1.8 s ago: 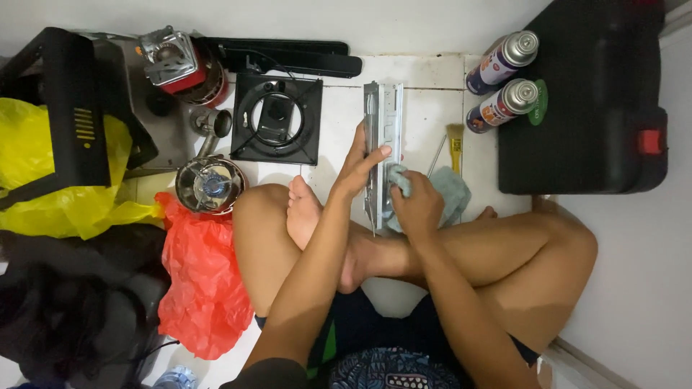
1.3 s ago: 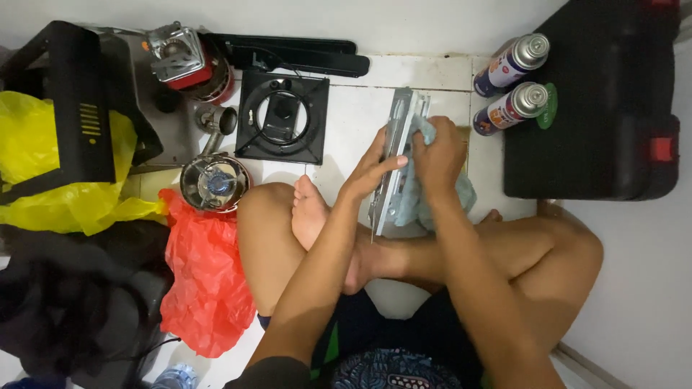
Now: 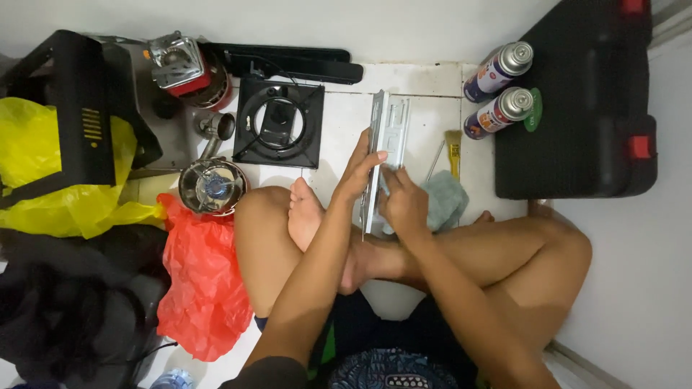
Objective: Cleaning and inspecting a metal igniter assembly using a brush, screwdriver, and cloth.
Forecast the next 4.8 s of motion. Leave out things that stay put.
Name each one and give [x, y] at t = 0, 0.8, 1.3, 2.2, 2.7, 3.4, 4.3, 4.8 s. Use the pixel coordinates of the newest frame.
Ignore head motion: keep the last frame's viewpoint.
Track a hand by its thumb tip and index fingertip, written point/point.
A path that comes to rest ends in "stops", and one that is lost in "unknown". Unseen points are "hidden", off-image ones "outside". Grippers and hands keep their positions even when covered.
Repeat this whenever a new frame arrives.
silver metal stove panel: [384, 160] [386, 167] [371, 155] [359, 148] [362, 148] [353, 149] [343, 146] [347, 147]
light blue-green cloth: [438, 202] [420, 188] [429, 204] [427, 204] [427, 198] [425, 204] [420, 210] [412, 215]
left hand: [385, 152]/[378, 124] [404, 164]/[391, 128] [371, 145]/[360, 116] [350, 144]/[342, 114] [357, 150]/[349, 112] [339, 143]/[334, 117] [310, 149]/[354, 124] [315, 154]/[329, 138]
right hand: [383, 191]/[383, 170] [417, 122]/[424, 113] [380, 210]/[381, 197] [384, 225]/[375, 207] [380, 194]/[375, 176] [377, 212]/[361, 190] [388, 220]/[381, 196] [358, 238]/[351, 199]

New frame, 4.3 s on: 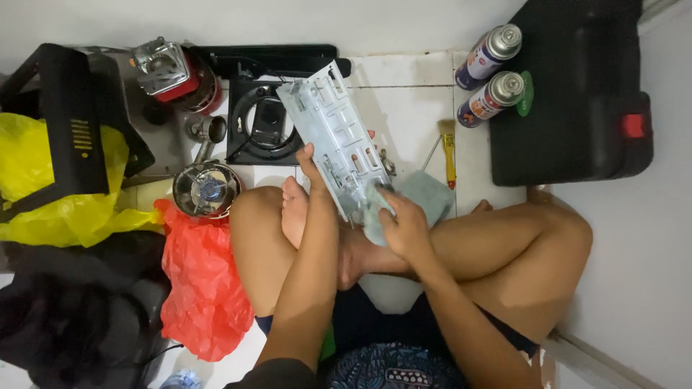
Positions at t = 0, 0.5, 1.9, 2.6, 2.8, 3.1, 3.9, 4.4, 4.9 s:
silver metal stove panel: [336, 140] [345, 141] [370, 152] [367, 146] [363, 146] [363, 148] [362, 144] [360, 142] [370, 147]
light blue-green cloth: [416, 202] [407, 207] [412, 201] [419, 202] [417, 201] [412, 203] [412, 201] [411, 198] [377, 183]
left hand: [303, 144]/[347, 117] [313, 149]/[326, 133] [335, 145]/[357, 145] [320, 142]/[347, 136] [312, 143]/[341, 137] [314, 147]/[341, 139] [317, 142]/[338, 136] [319, 145]/[342, 137] [340, 144]/[362, 135]
right hand: [384, 213]/[377, 189] [353, 232]/[345, 193] [370, 190]/[365, 164] [361, 179]/[349, 142] [360, 180]/[348, 144] [358, 194]/[337, 162] [349, 178]/[327, 149] [358, 167]/[342, 134] [362, 135]/[351, 112]

